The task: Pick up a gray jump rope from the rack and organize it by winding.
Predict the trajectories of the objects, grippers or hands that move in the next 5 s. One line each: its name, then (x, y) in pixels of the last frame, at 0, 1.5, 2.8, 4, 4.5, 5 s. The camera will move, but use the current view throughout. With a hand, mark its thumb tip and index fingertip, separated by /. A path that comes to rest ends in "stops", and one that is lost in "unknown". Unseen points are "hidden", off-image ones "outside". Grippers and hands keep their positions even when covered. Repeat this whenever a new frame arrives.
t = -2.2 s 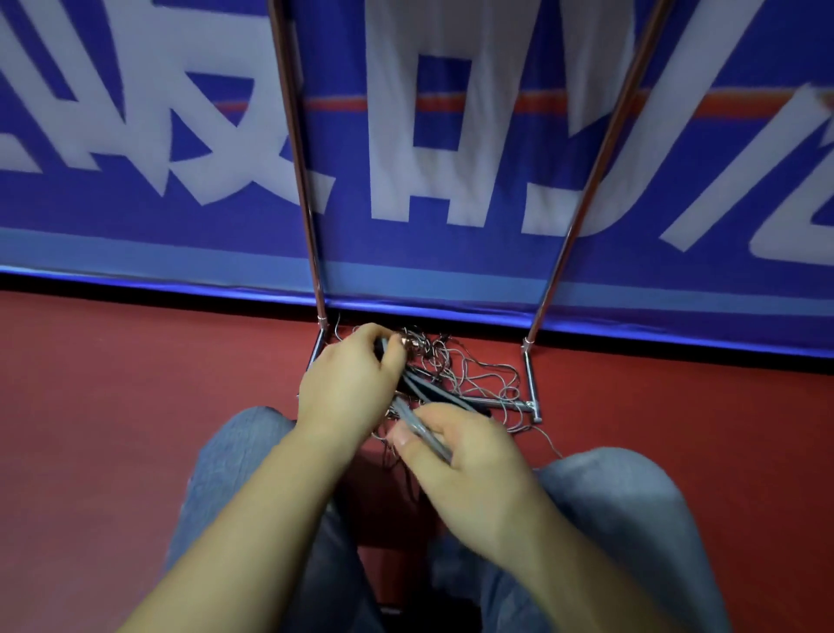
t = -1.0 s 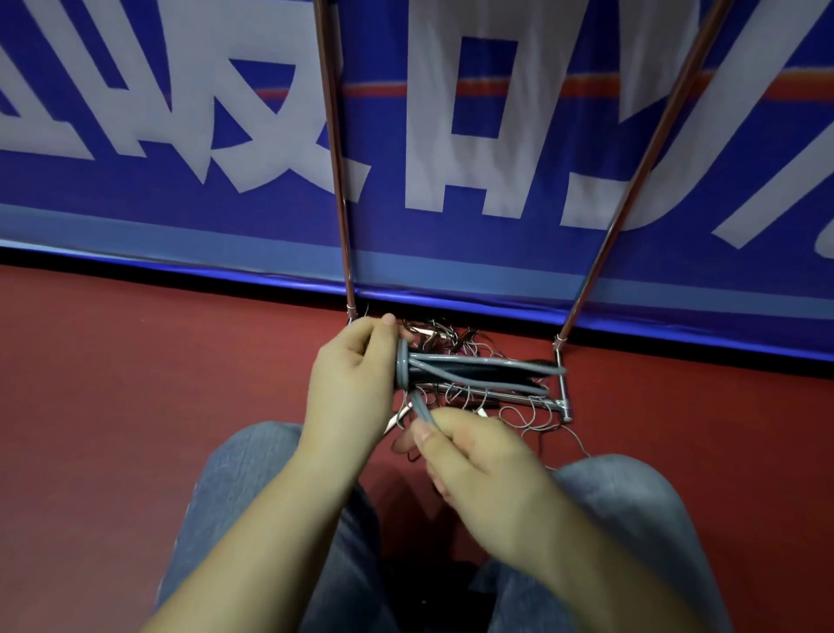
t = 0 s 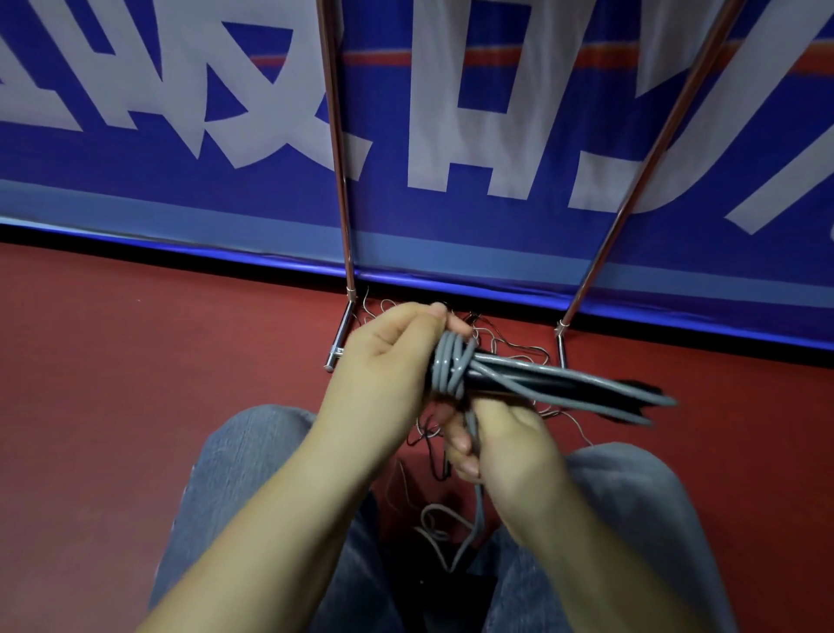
gray jump rope with black handles: (489, 376) (443, 386) (461, 387) (457, 369) (440, 345) (424, 321)
left hand: (439, 305)/(467, 339) (420, 321)/(415, 354) (450, 320)/(455, 340) (432, 301)/(434, 335) unknown
right hand: (452, 383)/(447, 438) (470, 394)/(477, 409) (496, 397)/(494, 389) (495, 389)/(503, 385) unknown

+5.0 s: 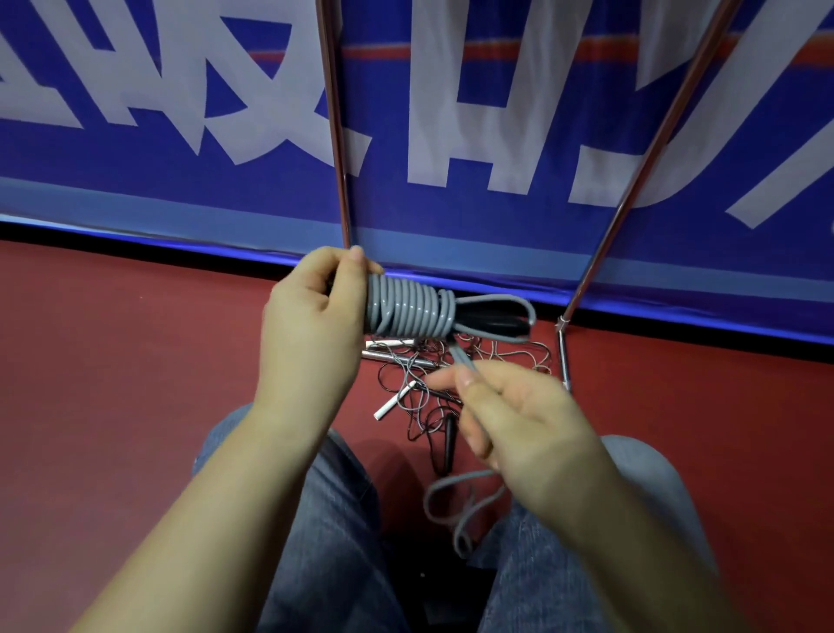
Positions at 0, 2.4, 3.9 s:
gray jump rope with black handles: (420, 311) (475, 378) (498, 381)
left hand: (354, 247)/(383, 285) (478, 493)/(494, 434) (488, 456)/(490, 400)
right hand: (454, 364)/(424, 394) (497, 362)/(469, 374) (527, 309)/(531, 348)

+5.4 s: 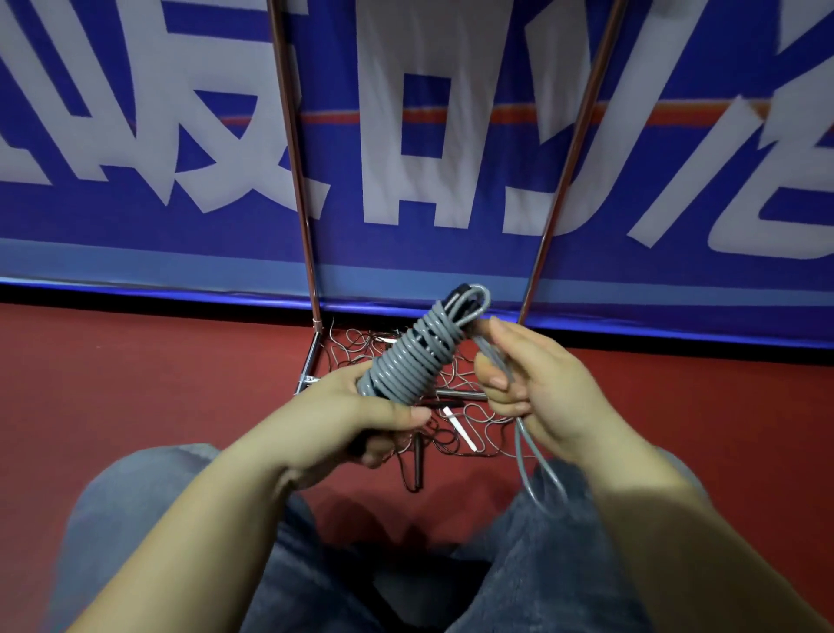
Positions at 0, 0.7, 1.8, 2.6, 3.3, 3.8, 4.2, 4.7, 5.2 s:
gray jump rope with black handles: (414, 363) (425, 352) (393, 377) (435, 403) (368, 449) (409, 388) (416, 376) (416, 369) (416, 363)
left hand: (436, 432)/(420, 399) (456, 394)/(423, 364) (461, 434)/(443, 403) (413, 407)/(418, 376) (389, 511)/(435, 463) (468, 440)/(455, 360) (494, 389)/(446, 369) (474, 334)/(455, 336) (466, 354)/(453, 306)
right hand: (480, 324)/(463, 346) (456, 317)/(478, 373) (462, 352)/(425, 360) (443, 413)/(501, 411) (414, 432)/(455, 434) (448, 384)/(491, 406) (463, 363)/(465, 364) (541, 301)/(467, 326) (521, 319)/(510, 310)

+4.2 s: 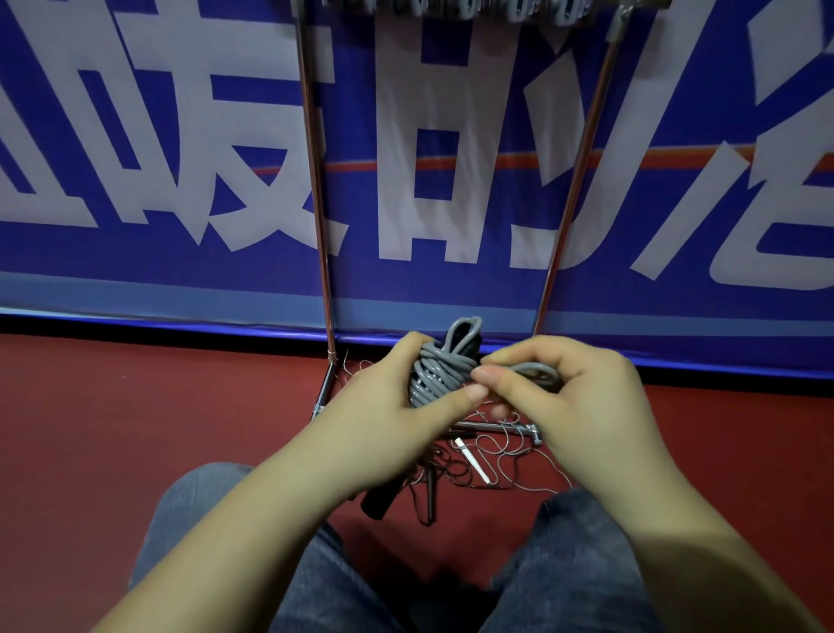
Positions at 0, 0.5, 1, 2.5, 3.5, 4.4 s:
gray jump rope with black handles: (437, 381) (437, 371) (437, 368) (440, 395) (461, 393) (450, 401)
left hand: (502, 388)/(461, 377) (485, 340)/(469, 347) (478, 359)/(466, 323) (478, 346)/(500, 268) (504, 355)/(526, 274) (484, 342)/(519, 263)
right hand: (476, 370)/(477, 370) (535, 311)/(479, 338) (522, 329)/(513, 324) (508, 312)/(501, 281) (520, 294)/(550, 318) (503, 298)/(497, 279)

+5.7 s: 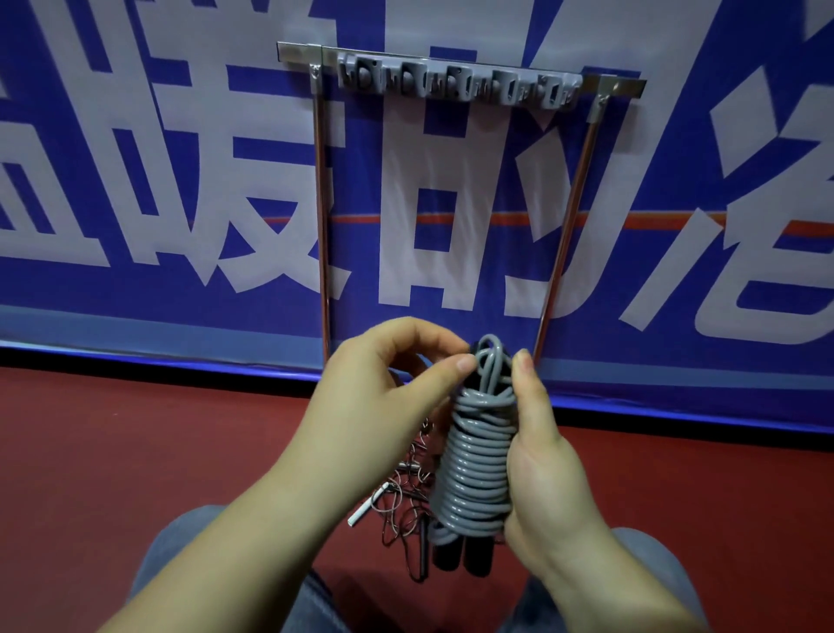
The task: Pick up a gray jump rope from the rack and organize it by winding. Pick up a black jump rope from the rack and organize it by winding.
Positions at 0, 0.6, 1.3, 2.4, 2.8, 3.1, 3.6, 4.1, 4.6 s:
gray jump rope with black handles: (474, 459) (491, 450) (495, 432) (491, 209) (403, 144) (374, 135) (351, 151) stops
left hand: (478, 360)/(474, 360) (525, 361)/(490, 381) (502, 344)/(457, 379) (443, 138)/(448, 149) (370, 45)/(369, 61) (346, 43)/(342, 55) (337, 107)/(339, 106) (397, 311)/(400, 307) (394, 407)/(397, 405)
right hand: (510, 362)/(428, 371) (514, 351)/(440, 363) (446, 439)/(444, 416) (469, 212)/(483, 216) (386, 115)/(400, 119) (353, 107)/(373, 113) (348, 157)/(364, 143) (397, 329)/(406, 316) (416, 420)/(422, 422)

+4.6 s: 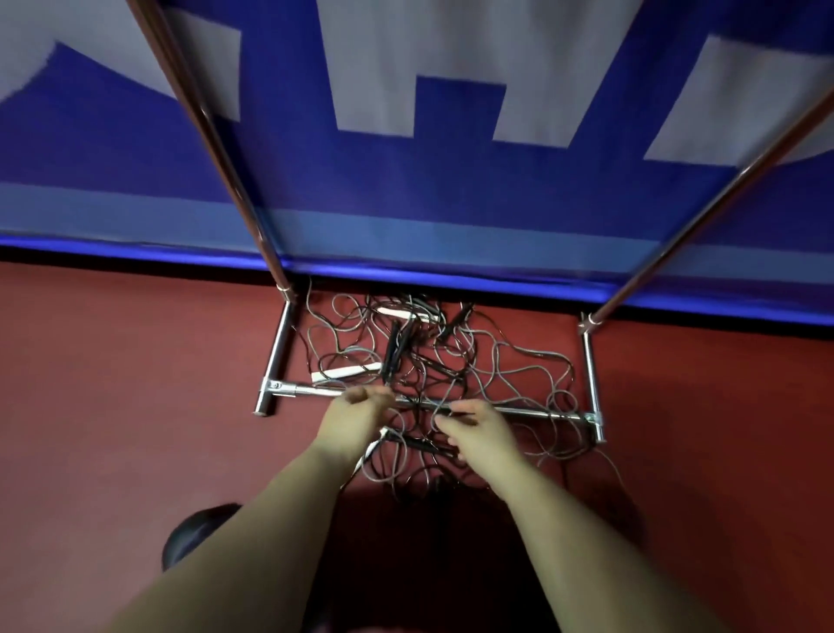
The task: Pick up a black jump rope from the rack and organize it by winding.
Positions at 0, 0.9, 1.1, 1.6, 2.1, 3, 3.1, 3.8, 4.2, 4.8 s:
black jump rope: (424, 411) (407, 410) (407, 402) (445, 393) outside hidden hidden hidden hidden hidden
left hand: (388, 397)/(393, 395) (404, 422)/(412, 403) (400, 389)/(407, 388) (439, 358)/(436, 339) outside/(516, 487) unknown
right hand: (431, 417)/(442, 408) (411, 413)/(411, 390) (398, 402)/(399, 401) (435, 404)/(439, 422) outside unknown

